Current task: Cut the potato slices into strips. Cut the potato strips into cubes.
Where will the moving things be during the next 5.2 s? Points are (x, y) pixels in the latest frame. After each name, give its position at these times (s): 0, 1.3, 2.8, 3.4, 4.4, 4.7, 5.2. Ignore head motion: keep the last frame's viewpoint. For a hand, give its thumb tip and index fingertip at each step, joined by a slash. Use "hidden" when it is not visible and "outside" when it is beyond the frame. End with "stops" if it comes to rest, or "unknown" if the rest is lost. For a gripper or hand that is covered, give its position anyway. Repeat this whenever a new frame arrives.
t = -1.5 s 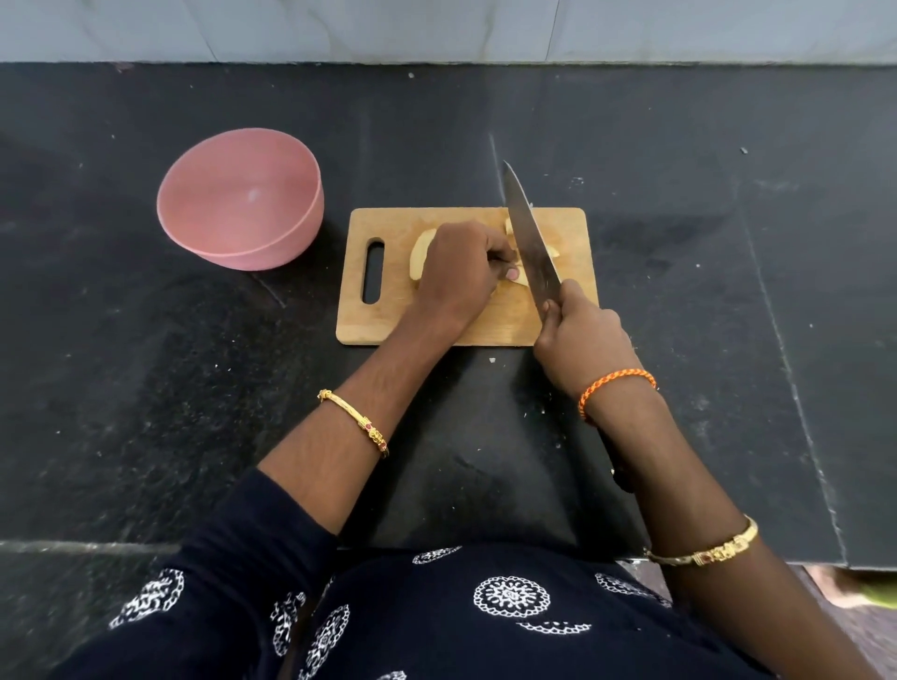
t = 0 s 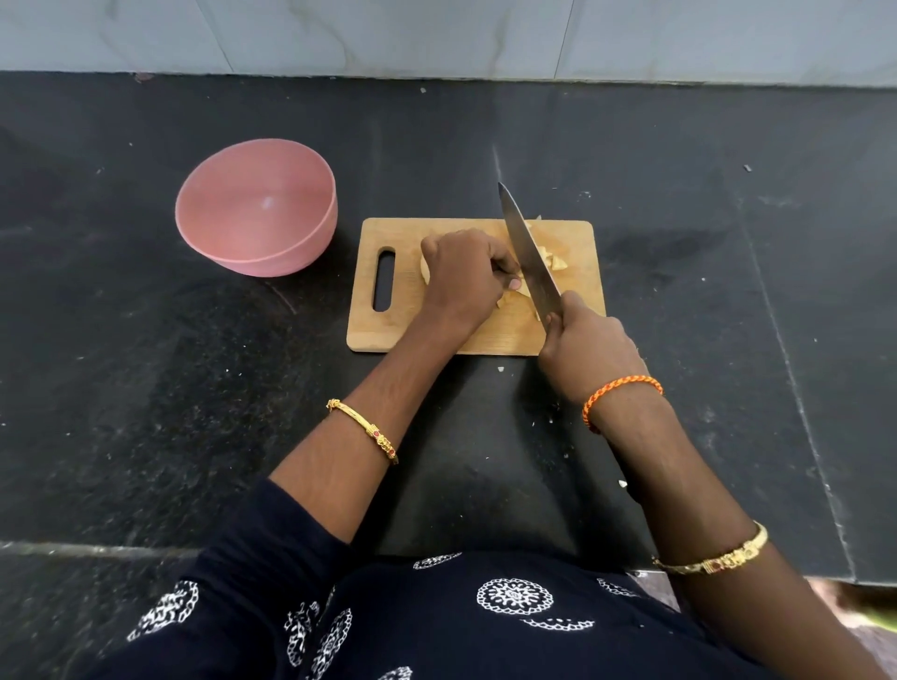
large kitchen knife with black handle: (541, 285) (567, 318) (621, 347) (591, 308) (532, 356) (526, 349) (514, 336)
potato strip with brown skin: hidden hidden (494, 285) (494, 285) (493, 307) stops
left hand: (520, 262)/(520, 257) (516, 265)/(512, 239) (532, 182)/(544, 218) (480, 280)/(486, 236) (493, 304)/(491, 297) (496, 304)/(491, 298) (489, 302)/(485, 300)
right hand: (547, 319)/(550, 316) (577, 347)/(581, 360) (617, 347)/(606, 363) (606, 340)/(612, 350) (544, 391)/(548, 392) (538, 381)/(540, 379) (533, 392)/(534, 369)

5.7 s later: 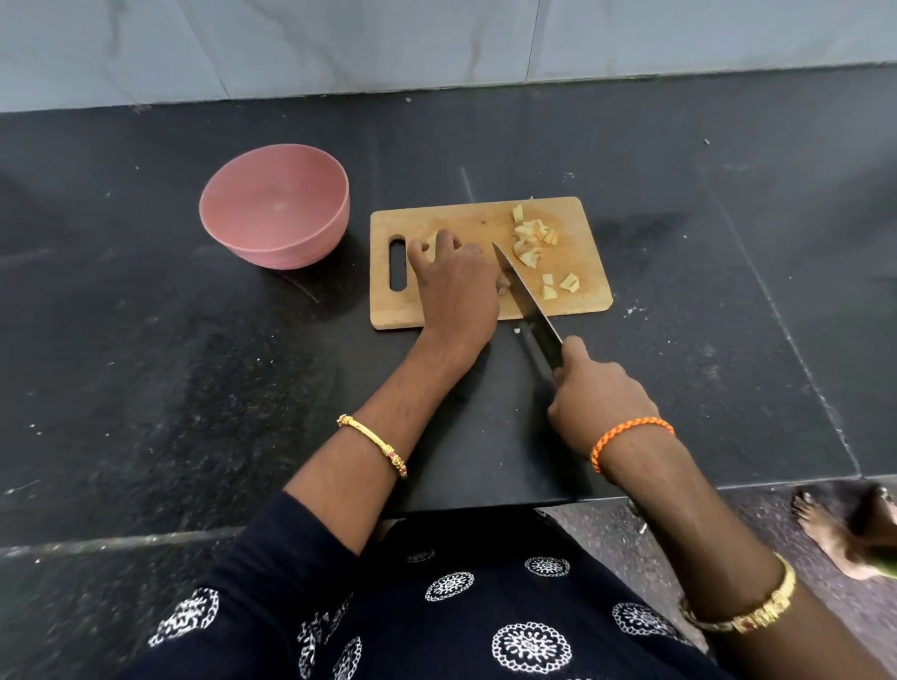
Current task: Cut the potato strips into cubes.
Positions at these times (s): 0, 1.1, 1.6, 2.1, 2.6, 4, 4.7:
large kitchen knife with black handle: (540, 325) (516, 291) (540, 335) (513, 304) (496, 284) (492, 286) (564, 303)
potato strip with brown skin: (505, 285) (493, 287) (492, 285) (488, 290) (486, 286) (478, 287) (490, 280)
left hand: (501, 267)/(497, 269) (486, 278)/(487, 277) (489, 274)/(487, 272) (479, 274)/(479, 274) stops
right hand: (561, 378)/(564, 367) (525, 336)/(532, 320) (551, 365)/(557, 370) (526, 331)/(527, 331) (508, 325)/(510, 307) (494, 331)/(504, 310) (567, 329)/(566, 339)

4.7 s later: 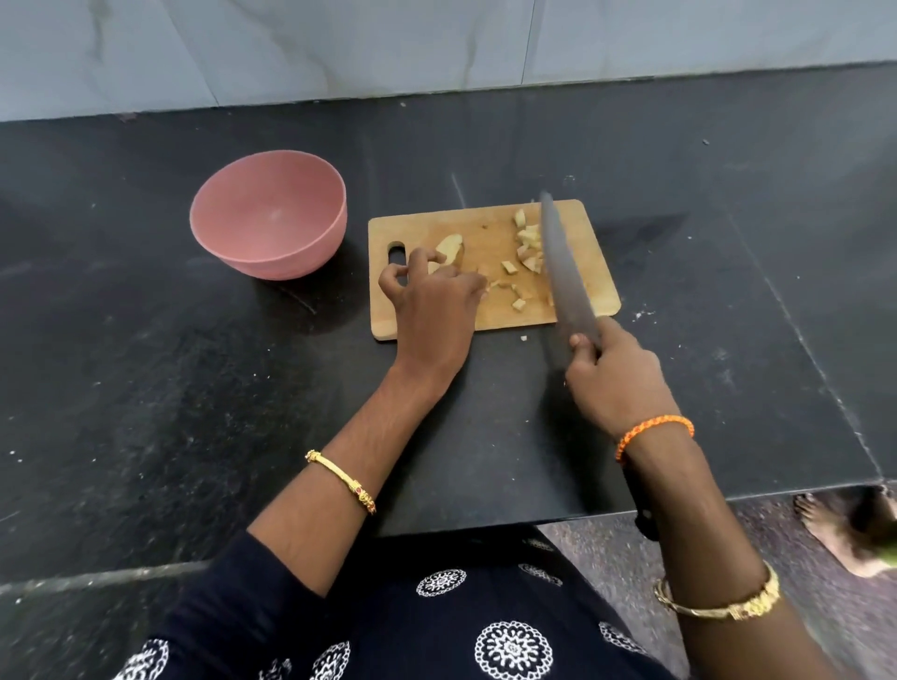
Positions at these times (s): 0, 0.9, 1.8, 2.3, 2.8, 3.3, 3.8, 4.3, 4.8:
large kitchen knife with black handle: (573, 308) (587, 249) (516, 296) (519, 293) (533, 294) (531, 304) (520, 287) (499, 285) (501, 287)
unpeeled potato half: (447, 252) (442, 253) (374, 243) (391, 265) (390, 262) (389, 260) (388, 259) (380, 249) (425, 247)
bunch of potato strips and diced cubes: (531, 248) (510, 258) (485, 270) (455, 266) stops
left hand: (481, 283)/(484, 284) (457, 267)/(432, 215) (379, 241)/(369, 232) (424, 243)/(420, 257) (485, 311)/(466, 304) (447, 323)/(444, 315) (411, 233)/(422, 246) (400, 226)/(415, 237) (465, 210)/(470, 229)
right hand: (577, 336)/(576, 346) (608, 282)/(599, 275) (521, 353)/(525, 336) (524, 320)/(522, 325) (536, 323)/(532, 330) (536, 329)/(529, 335) (535, 313)/(524, 301) (512, 311)/(497, 293) (504, 306)/(502, 293)

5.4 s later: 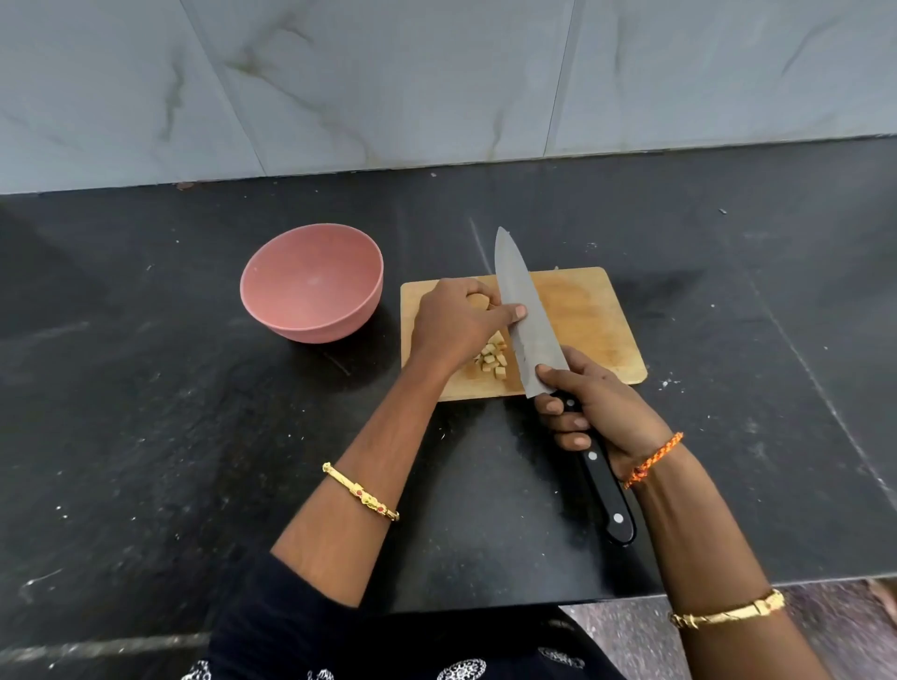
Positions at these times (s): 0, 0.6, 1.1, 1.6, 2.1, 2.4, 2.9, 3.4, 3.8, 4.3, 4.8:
large kitchen knife with black handle: (538, 352) (550, 354) (569, 347) (580, 341) (644, 336) (634, 352) (607, 319) (612, 353) (627, 333) (597, 312) (618, 361)
unpeeled potato half: (476, 303) (459, 298) (442, 308) (446, 294) (575, 309) (567, 316) stops
left hand: (529, 303)/(505, 304) (496, 294)/(491, 299) (484, 324)/(481, 305) (493, 293)/(473, 288) (606, 311)/(580, 287) (582, 336)/(568, 290) (581, 336)/(567, 288) (582, 338)/(567, 290) stops
right hand: (535, 369)/(522, 356) (545, 371)/(532, 355) (564, 365)/(553, 349) (576, 358)/(563, 341) (640, 352)/(629, 342) (646, 355)/(637, 382) (615, 318)/(614, 347) (621, 378)/(620, 385) (635, 343)/(637, 364) (608, 337)/(604, 334) (633, 398)/(634, 397)

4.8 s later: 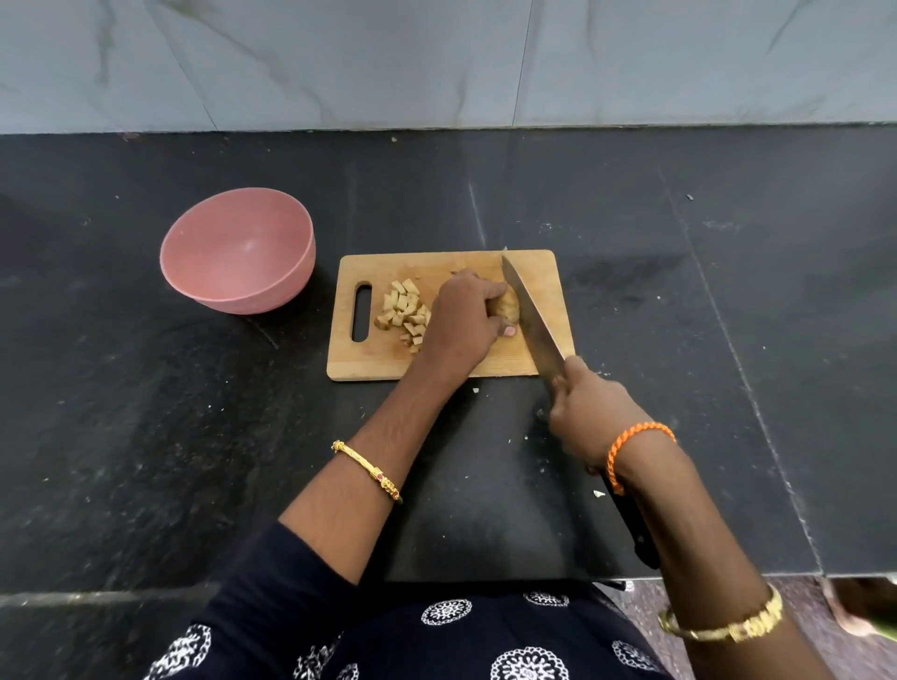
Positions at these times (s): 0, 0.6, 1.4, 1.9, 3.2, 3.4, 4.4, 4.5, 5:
large kitchen knife with black handle: (544, 351) (542, 310) (533, 320) (569, 354) (569, 421) (607, 401) (521, 292) (519, 294) (560, 358)
half-moon potato slice: hidden hidden hidden (526, 245) (527, 276) stops
right hand: (553, 390)/(557, 388) (551, 324)/(546, 338) (541, 358)/(542, 344) (579, 381)/(580, 399) (578, 432)/(578, 454) (608, 405)/(600, 434) (524, 324)/(531, 320) (525, 332)/(529, 322) (575, 385)/(575, 404)

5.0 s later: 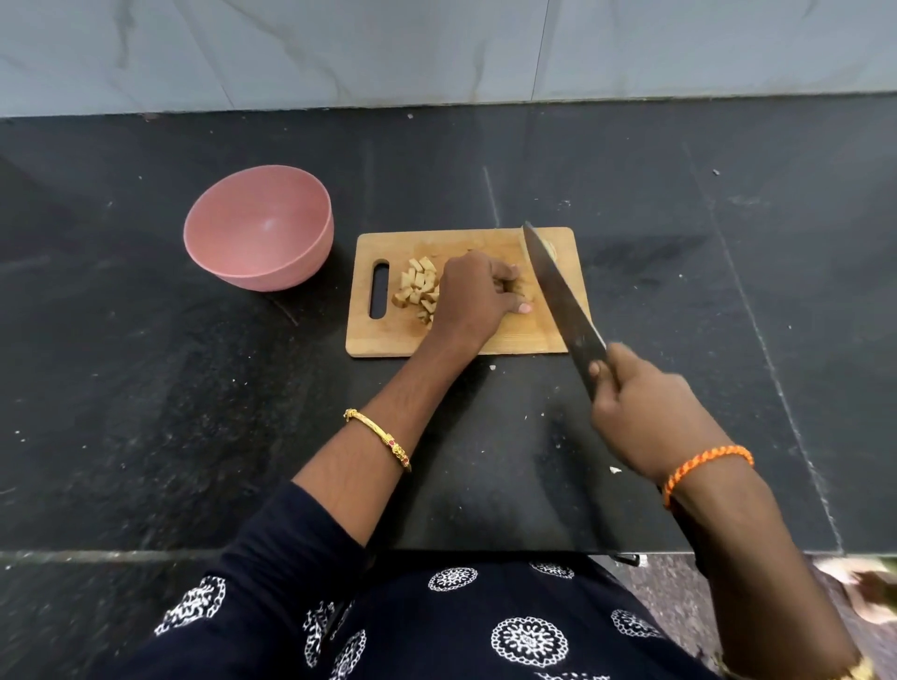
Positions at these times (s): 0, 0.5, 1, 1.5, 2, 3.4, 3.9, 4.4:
large kitchen knife with black handle: (579, 334) (548, 277) (538, 267) (556, 351) (544, 293) (578, 365) (575, 327) (572, 324)
right hand: (594, 360)/(593, 380) (557, 293)/(554, 301) (544, 289)/(546, 290) (565, 385)/(573, 392) (556, 311)/(558, 322) (593, 393)/(598, 411) (582, 340)/(584, 368) (580, 338)/(578, 363)

